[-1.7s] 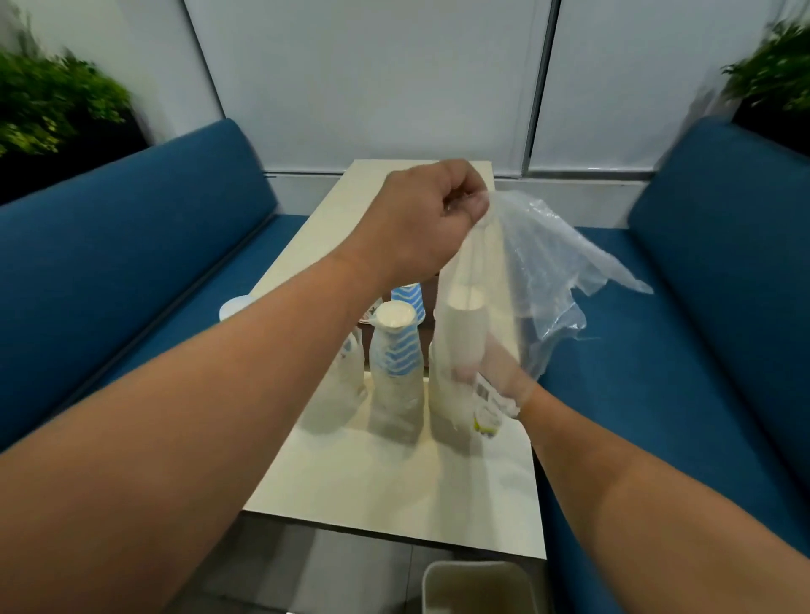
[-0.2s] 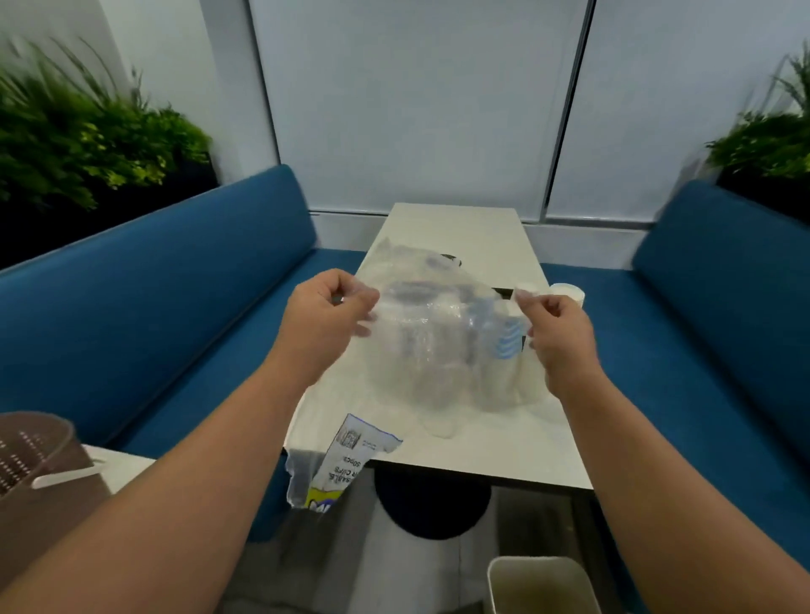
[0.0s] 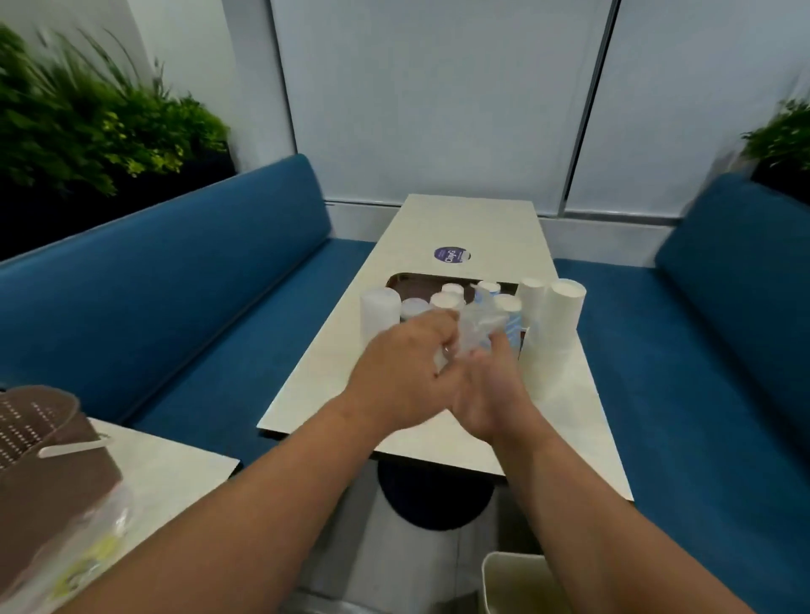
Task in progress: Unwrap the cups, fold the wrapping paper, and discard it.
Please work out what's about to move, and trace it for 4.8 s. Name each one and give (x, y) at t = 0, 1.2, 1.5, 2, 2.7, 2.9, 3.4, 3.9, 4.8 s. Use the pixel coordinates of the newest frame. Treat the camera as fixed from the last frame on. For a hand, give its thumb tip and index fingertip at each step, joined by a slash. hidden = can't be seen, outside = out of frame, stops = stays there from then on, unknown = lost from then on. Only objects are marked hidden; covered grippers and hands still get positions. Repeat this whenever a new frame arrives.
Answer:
clear plastic wrapper with yellow label: (475, 332) (166, 516) (93, 519) (112, 570) (111, 541) stops
clear plastic sleeve: (509, 323) (509, 323) (509, 323) (509, 323) (509, 323) (509, 323) (509, 323) (497, 353) (451, 345)
stack of blue wave-pattern cups: (508, 323) (508, 323) (508, 323) (508, 323) (508, 323) (508, 323) (508, 323) (495, 351) (454, 350)
left hand: (469, 349)/(450, 353) (103, 552)/(102, 522) outside (66, 611)/(84, 559) (113, 531)/(122, 509) (197, 475)/(202, 463) (417, 372)/(422, 365) (532, 287)/(530, 264) (498, 379)/(471, 352)
right hand: (482, 323)/(441, 335) (212, 443)/(209, 437) (131, 485)/(135, 483) (86, 564)/(95, 527) (123, 517)/(122, 484) (203, 472)/(202, 443) (417, 387)/(410, 385) (527, 401)/(531, 411) (459, 393)/(470, 363)

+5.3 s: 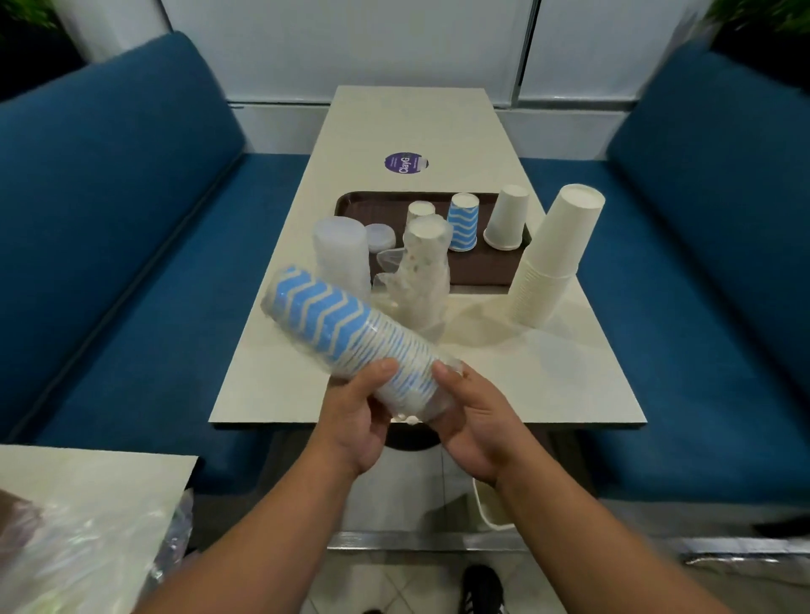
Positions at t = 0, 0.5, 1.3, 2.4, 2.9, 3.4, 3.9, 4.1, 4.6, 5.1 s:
clear plastic sleeve: (361, 342) (420, 362) (454, 326) (430, 325) (434, 327) (470, 340) (478, 315) (495, 315) (453, 298) (377, 400)
stack of blue wave-pattern cups: (354, 339) (369, 344) (381, 328) (352, 329) (398, 314) (466, 326) (486, 318) (497, 322) (496, 285) (486, 271)
left hand: (399, 368)/(395, 335) (416, 359)/(430, 335) (436, 319)/(431, 317) (410, 320)/(388, 310) (466, 327)/(430, 303) (404, 267)/(412, 274) (502, 237)/(491, 247) (543, 230)/(532, 242) (432, 244)/(444, 257) (386, 321)/(377, 332)
right hand: (431, 364)/(417, 363) (476, 372)/(479, 358) (526, 347)/(512, 342) (554, 327)/(539, 321) (481, 375)/(461, 339) (511, 334)/(489, 326) (480, 380)/(482, 329) (462, 369)/(483, 332) (464, 334)/(486, 313) (453, 325)/(485, 298)

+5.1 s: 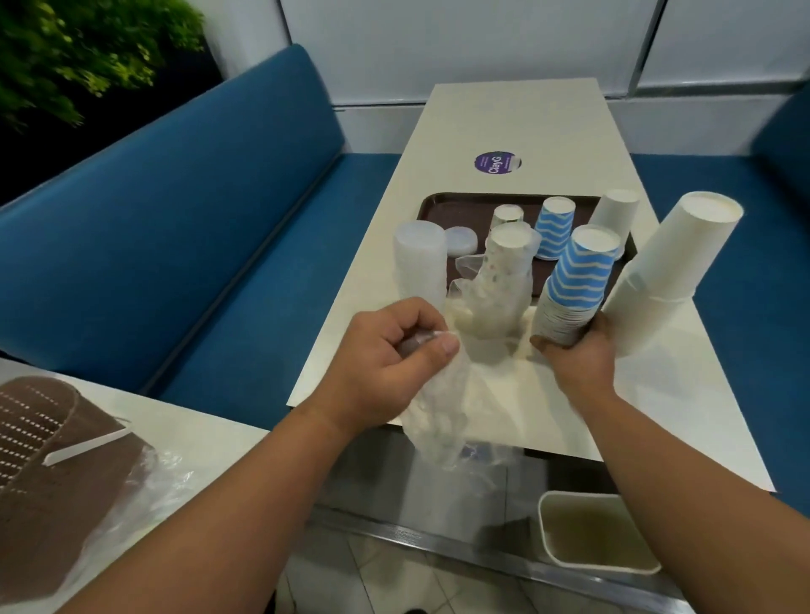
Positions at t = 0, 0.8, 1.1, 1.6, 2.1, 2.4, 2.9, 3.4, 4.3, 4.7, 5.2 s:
clear plastic sleeve: (440, 411) (468, 431) (389, 466) (182, 511) (203, 555) (211, 561) (199, 562) (188, 560) (141, 518) stops
translucent plastic bag: (494, 289) (494, 289) (494, 289) (494, 289) (494, 289) (494, 289) (494, 289) (494, 289) (494, 289) (494, 289) (486, 325)
stack of floral-print cups: (504, 279) (504, 279) (504, 279) (504, 279) (504, 279) (504, 279) (504, 279) (504, 279) (504, 279) (504, 279) (485, 321)
left hand: (455, 339)/(444, 349) (466, 467)/(471, 419) (403, 527)/(344, 427) outside/(15, 582) outside/(122, 563) outside/(129, 564) outside/(105, 562) outside/(94, 591) (443, 276)/(386, 230) (521, 270)/(504, 218) (487, 304)/(475, 259)
right hand: (532, 341)/(571, 315) (528, 347)/(512, 321) (393, 394)/(397, 371) (162, 467)/(174, 464) (130, 556)/(146, 513) (174, 570)/(158, 530) (152, 566)/(142, 527) (140, 564)/(134, 529) (425, 368)/(432, 365) (452, 357)/(464, 363) (509, 345)/(502, 353)

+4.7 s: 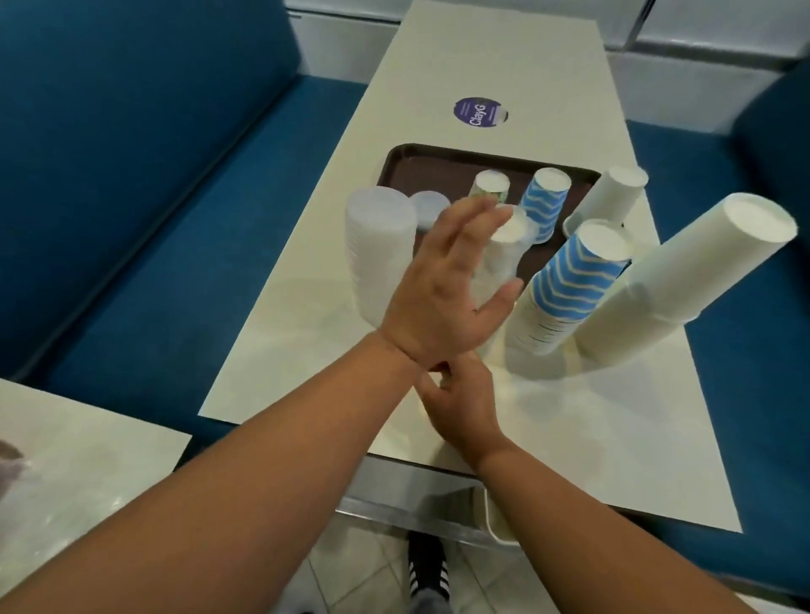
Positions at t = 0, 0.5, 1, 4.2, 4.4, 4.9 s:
translucent plastic bag: (502, 260) (455, 322) (286, 388) (325, 526) (212, 594) (156, 581)
stack of floral-print cups: (502, 260) (456, 330) (264, 425) (466, 278) (460, 293) (455, 268)
left hand: (512, 276)/(499, 204) (463, 315)/(452, 255) (312, 468)/(302, 389) (137, 485)/(155, 504) outside/(18, 508) (164, 603)/(107, 431)
right hand: (412, 363)/(426, 372) (481, 354)/(472, 360) (348, 457)/(339, 438) (423, 327)/(465, 291) (430, 358)/(476, 320) (158, 469)/(169, 431)

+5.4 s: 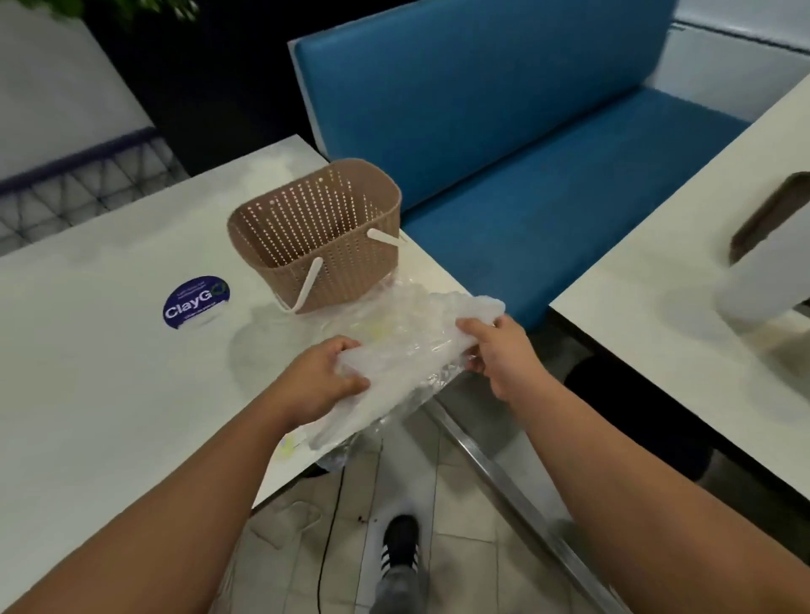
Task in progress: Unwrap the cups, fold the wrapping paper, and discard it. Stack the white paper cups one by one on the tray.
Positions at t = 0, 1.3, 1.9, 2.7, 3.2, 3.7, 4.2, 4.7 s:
translucent plastic bag: (399, 354) (359, 351) (358, 320) hidden hidden hidden hidden hidden
left hand: (370, 383)/(369, 356) (370, 399)/(368, 352) (502, 350)/(505, 309) outside outside outside outside outside
right hand: (460, 319)/(467, 312) (383, 364)/(386, 327) (499, 323)/(507, 292) outside outside outside outside outside

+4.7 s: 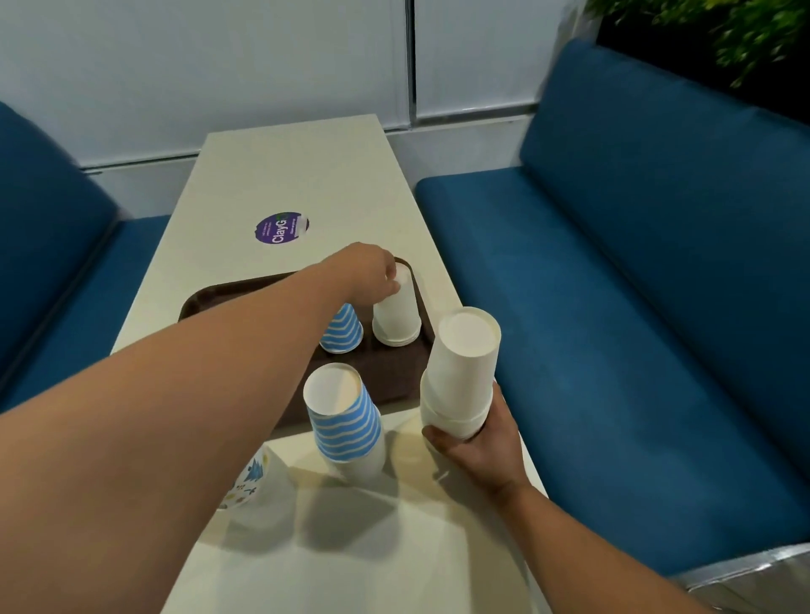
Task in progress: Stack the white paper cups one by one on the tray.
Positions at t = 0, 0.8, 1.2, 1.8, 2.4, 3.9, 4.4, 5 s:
tall stack of white paper cups: (459, 375) (455, 383) (453, 388) (454, 376) (456, 378) (455, 378) (456, 378) (452, 399)
white paper cup: (396, 304) hidden hidden (407, 317) hidden hidden hidden hidden
white paper cup: (462, 357) (466, 357) (465, 367) (417, 236) (398, 302) (398, 309) hidden hidden
white paper cup: hidden hidden hidden (456, 360) (457, 364) (394, 221) (395, 296) (391, 270)
left hand: (397, 282)/(389, 276) (472, 350)/(482, 303) (473, 367)/(482, 322) (398, 195)/(390, 173) (403, 284)/(389, 270) (410, 189)/(382, 158) (407, 264)/(388, 260) (480, 361)/(490, 311)

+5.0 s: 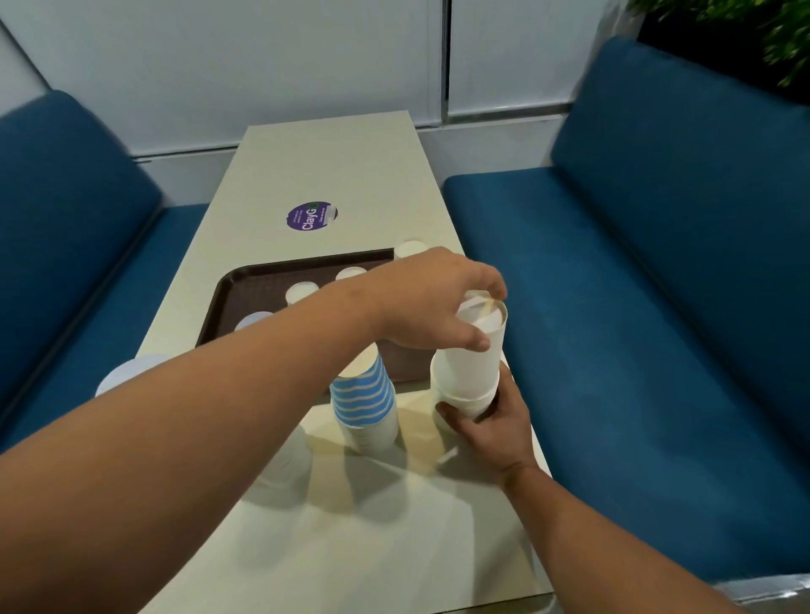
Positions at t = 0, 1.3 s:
white paper cup: (471, 348) (475, 297)
left hand: (491, 337)/(504, 291) (509, 298)/(492, 265)

